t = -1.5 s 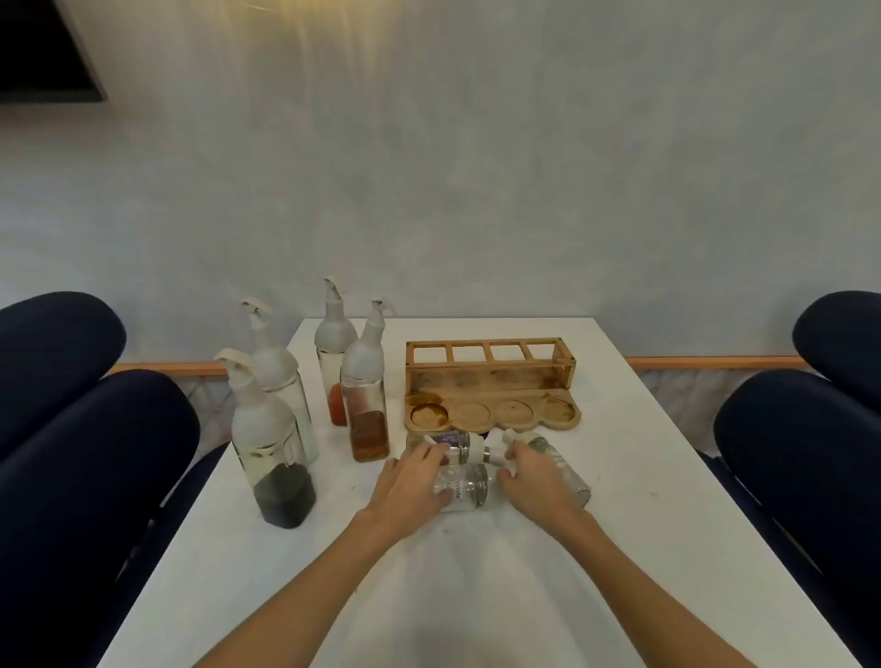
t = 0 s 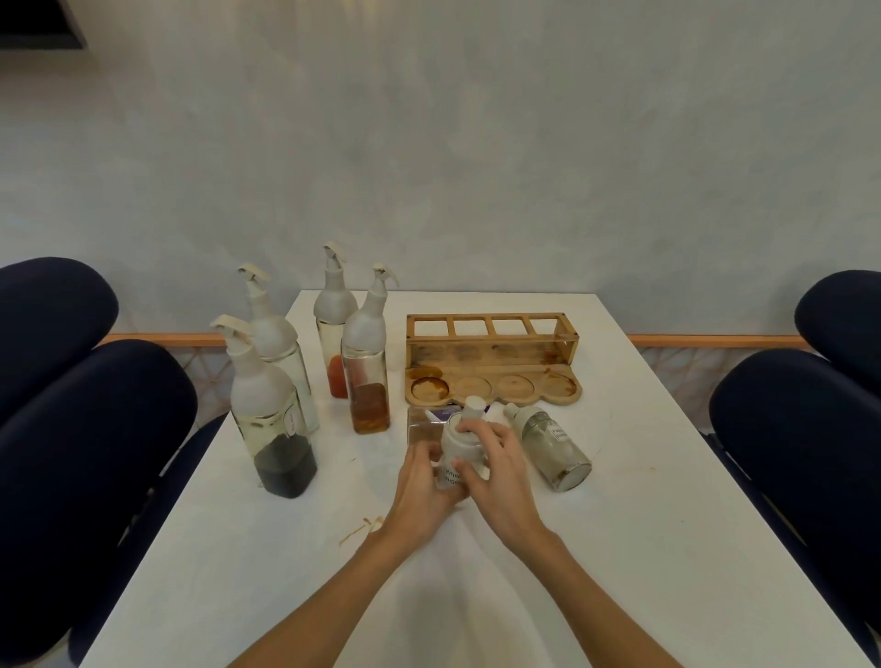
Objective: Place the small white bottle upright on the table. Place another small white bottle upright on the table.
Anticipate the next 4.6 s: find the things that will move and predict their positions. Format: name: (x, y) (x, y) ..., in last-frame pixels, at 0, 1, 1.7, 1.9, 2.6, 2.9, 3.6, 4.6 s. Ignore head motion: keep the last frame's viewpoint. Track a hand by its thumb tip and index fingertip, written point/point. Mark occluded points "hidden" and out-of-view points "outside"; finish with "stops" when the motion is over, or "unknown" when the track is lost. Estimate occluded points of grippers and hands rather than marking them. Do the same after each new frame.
small white-capped bottle of white powder: (463, 446) (455, 454) (366, 461) (355, 462) stops
small white-capped bottle of brown spice: (435, 423) (435, 423) (435, 423) (435, 423) (435, 423) (435, 423) (461, 416) (467, 397)
left hand: (476, 480)/(447, 439) (471, 487)/(449, 433) (382, 490)/(357, 443) (372, 492)/(348, 446) (350, 417)/(339, 373) (468, 415)/(473, 373) (447, 444)/(463, 395) (477, 428)/(459, 381)
right hand: (458, 462)/(454, 429) (450, 469)/(465, 425) (356, 476)/(375, 426) (345, 475)/(366, 427) (428, 443)/(420, 421) (484, 435)/(478, 422) (489, 442)/(486, 427) (490, 411)/(485, 388)

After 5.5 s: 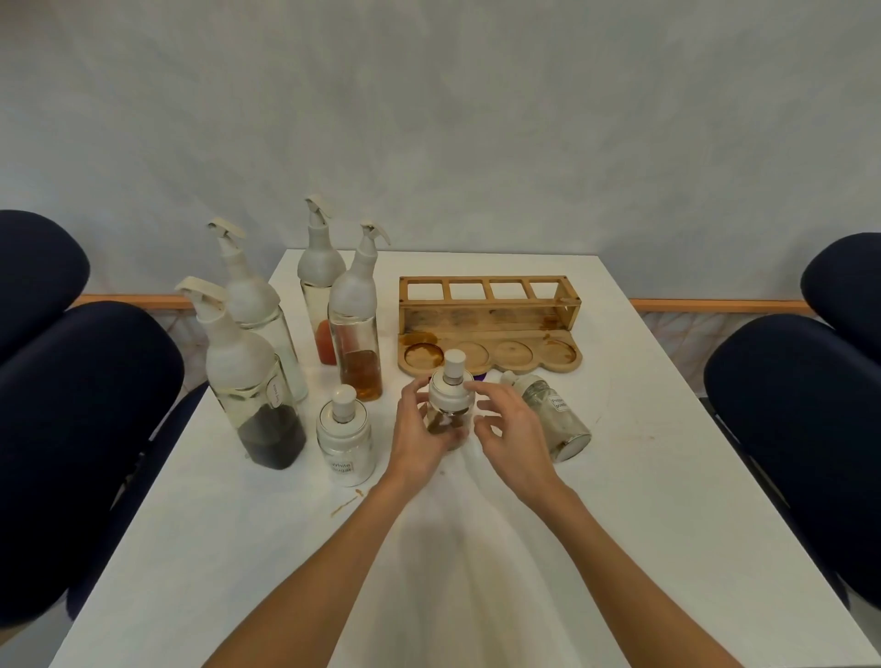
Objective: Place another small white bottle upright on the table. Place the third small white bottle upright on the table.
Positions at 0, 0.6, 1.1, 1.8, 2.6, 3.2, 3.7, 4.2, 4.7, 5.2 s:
small white-capped bottle of brown spice: (449, 397) (433, 444) (314, 501) (277, 473) (280, 480) stops
small white-capped bottle of grey pepper: (552, 417) (552, 417) (552, 417) (552, 417) (552, 417) (552, 417) (555, 415) (549, 399) (498, 396) (434, 428)
left hand: (469, 432)/(437, 380) (461, 480)/(431, 427) (348, 555)/(325, 489) (305, 518)/(279, 463) (333, 403)/(324, 353) (528, 417)/(509, 412) (576, 406)/(544, 418) (567, 406)/(530, 391) (514, 426)/(470, 378) (454, 458)/(406, 412)
right hand: (482, 420)/(466, 382) (446, 461)/(450, 420) (332, 523)/(345, 475) (300, 501)/(300, 451) (420, 446)/(404, 429) (568, 383)/(562, 363) (520, 379)/(529, 378) (537, 369)/(545, 363) (497, 391)/(509, 371) (430, 440)/(442, 404)

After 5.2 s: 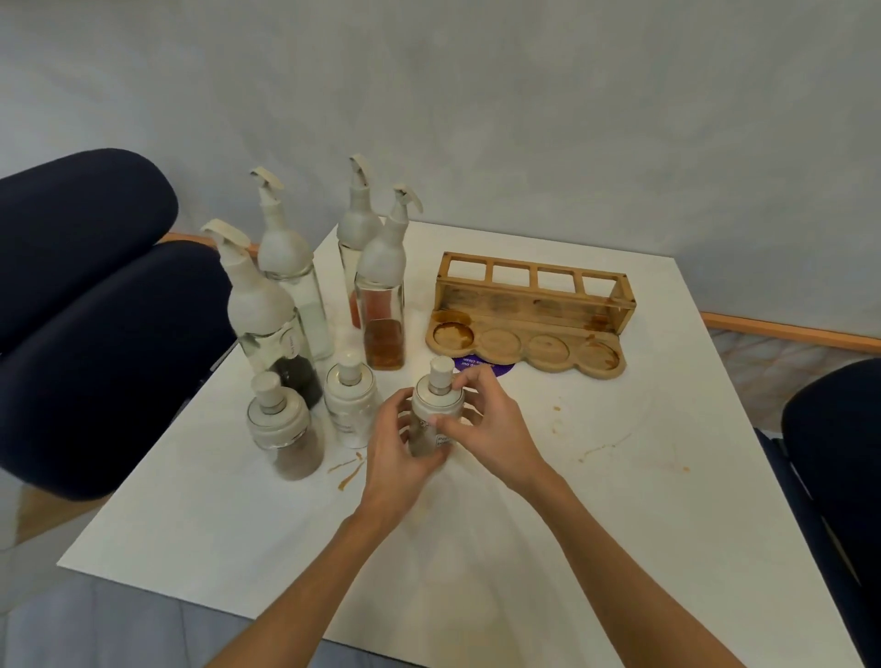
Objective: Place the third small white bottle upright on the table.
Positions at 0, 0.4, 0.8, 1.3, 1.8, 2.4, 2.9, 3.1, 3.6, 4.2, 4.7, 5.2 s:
small white-capped bottle of grey pepper: (436, 409) (419, 430) (420, 441) (443, 449) (449, 456) stops
left hand: (454, 443)/(415, 387) (435, 468)/(407, 408) (419, 491)/(404, 418) (462, 495)/(455, 430) (463, 503)/(460, 440) stops
right hand: (428, 420)/(448, 386) (406, 448)/(431, 386) (430, 467)/(464, 415) (419, 463)/(435, 415) (439, 469)/(443, 424) (438, 467)/(452, 423) (445, 436)/(454, 426) (441, 431)/(467, 427) (429, 465)/(444, 422) (434, 472)/(446, 420) (438, 466)/(446, 423) (440, 480)/(450, 430)

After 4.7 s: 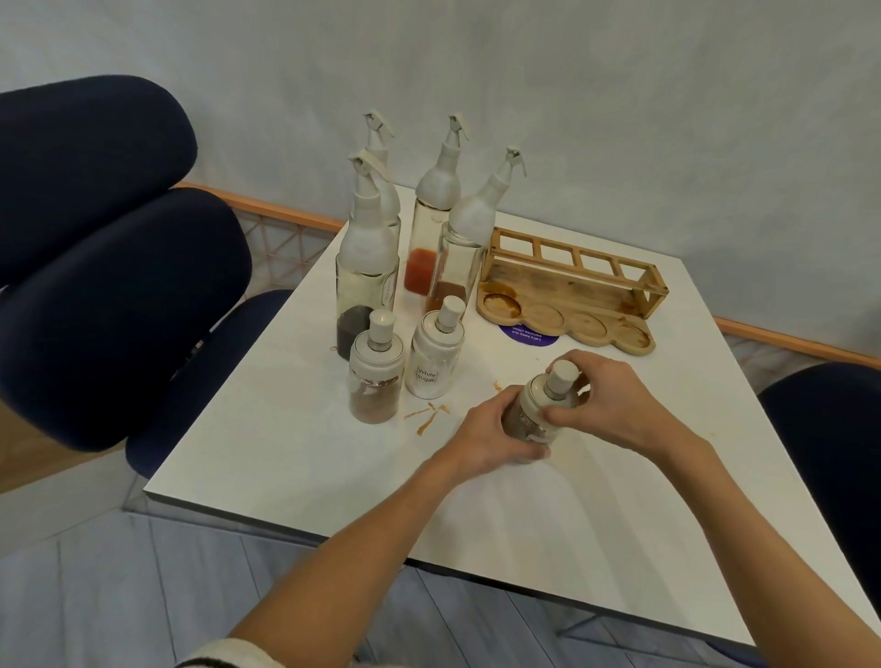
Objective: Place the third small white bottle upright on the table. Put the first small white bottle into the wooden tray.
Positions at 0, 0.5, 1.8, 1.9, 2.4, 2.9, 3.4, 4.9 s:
small white-capped bottle of grey pepper: (541, 405) (543, 407) (541, 406) (540, 405) (543, 414) (539, 413) (652, 328) (656, 307)
left hand: (548, 449)/(538, 394) (549, 449)/(541, 394) (552, 450)/(542, 393) (550, 450)/(540, 393) (546, 467)/(538, 403) (546, 461)/(532, 400) (610, 407)/(614, 333) (643, 329)/(646, 297)
right hand: (538, 409)/(543, 371) (539, 421)/(544, 378) (538, 430)/(534, 371) (530, 424)/(541, 379) (532, 428)/(538, 375) (524, 424)/(542, 382) (651, 305)/(661, 299) (652, 304)/(655, 284)

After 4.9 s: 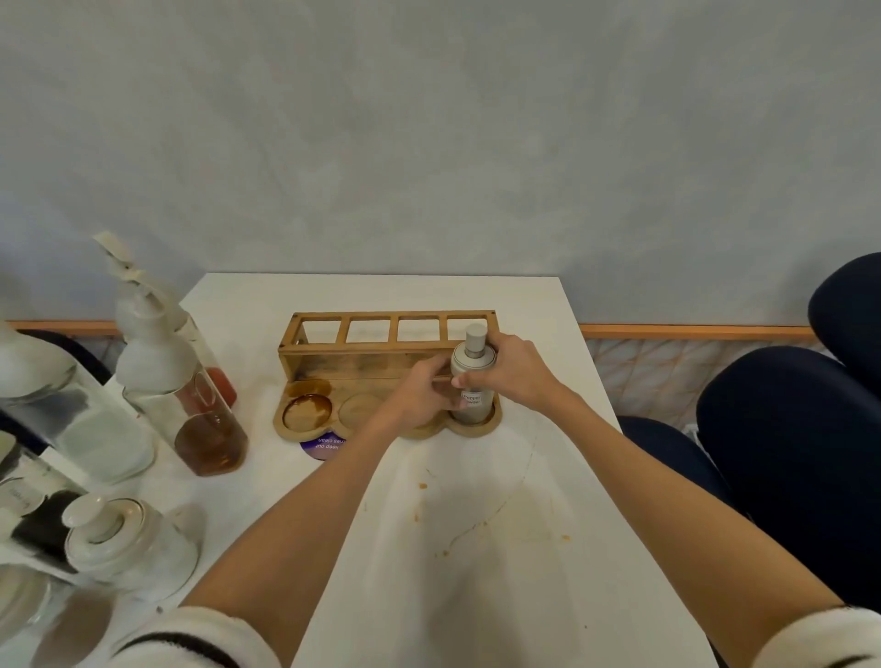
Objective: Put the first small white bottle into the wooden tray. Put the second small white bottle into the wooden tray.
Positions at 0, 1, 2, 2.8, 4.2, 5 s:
small white-capped bottle of brown spice: (34, 616) (34, 616) (34, 616) outside (157, 666) (161, 661)
left hand: (466, 408)/(468, 363) (360, 397)/(363, 341) outside outside/(113, 660) outside/(150, 652) outside/(159, 644)
right hand: (453, 383)/(466, 350) (400, 361)/(400, 333) outside/(23, 598) outside/(57, 651) outside/(86, 644) outside/(90, 642)

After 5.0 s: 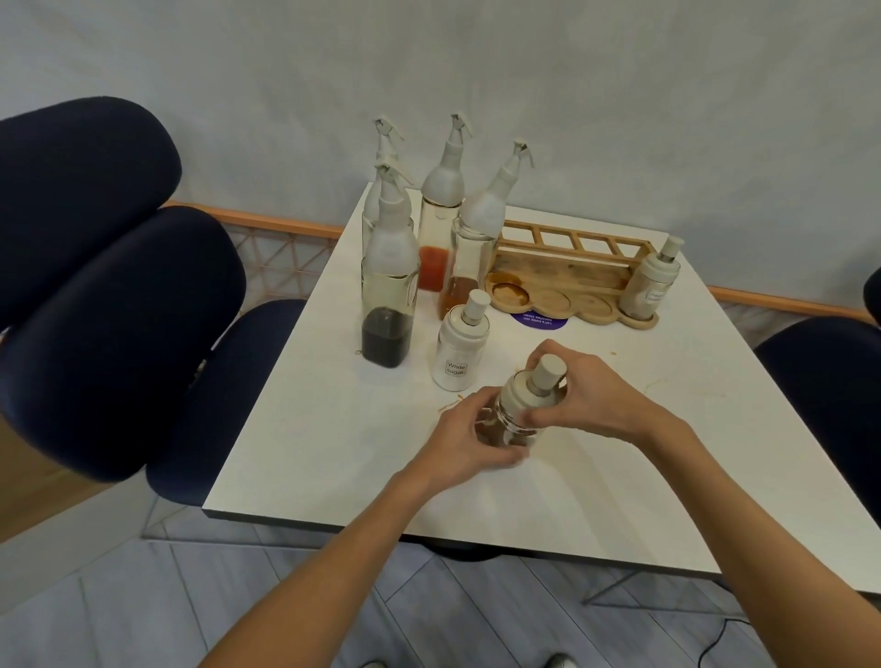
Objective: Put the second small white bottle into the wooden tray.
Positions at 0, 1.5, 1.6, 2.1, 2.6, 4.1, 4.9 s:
small white-capped bottle of brown spice: (523, 402) (519, 407) (519, 407) (515, 410) (517, 410) (623, 276) (609, 277)
left hand: (528, 451)/(515, 395) (527, 447)/(513, 395) (527, 450)/(513, 395) (526, 453)/(515, 396) (530, 461)/(513, 403) (628, 308)/(612, 271) (621, 298)/(603, 263)
right hand: (515, 413)/(522, 367) (522, 430)/(507, 370) (523, 429)/(507, 373) (509, 425)/(510, 377) (503, 432)/(508, 384) (616, 281)/(630, 255) (623, 291)/(628, 258)

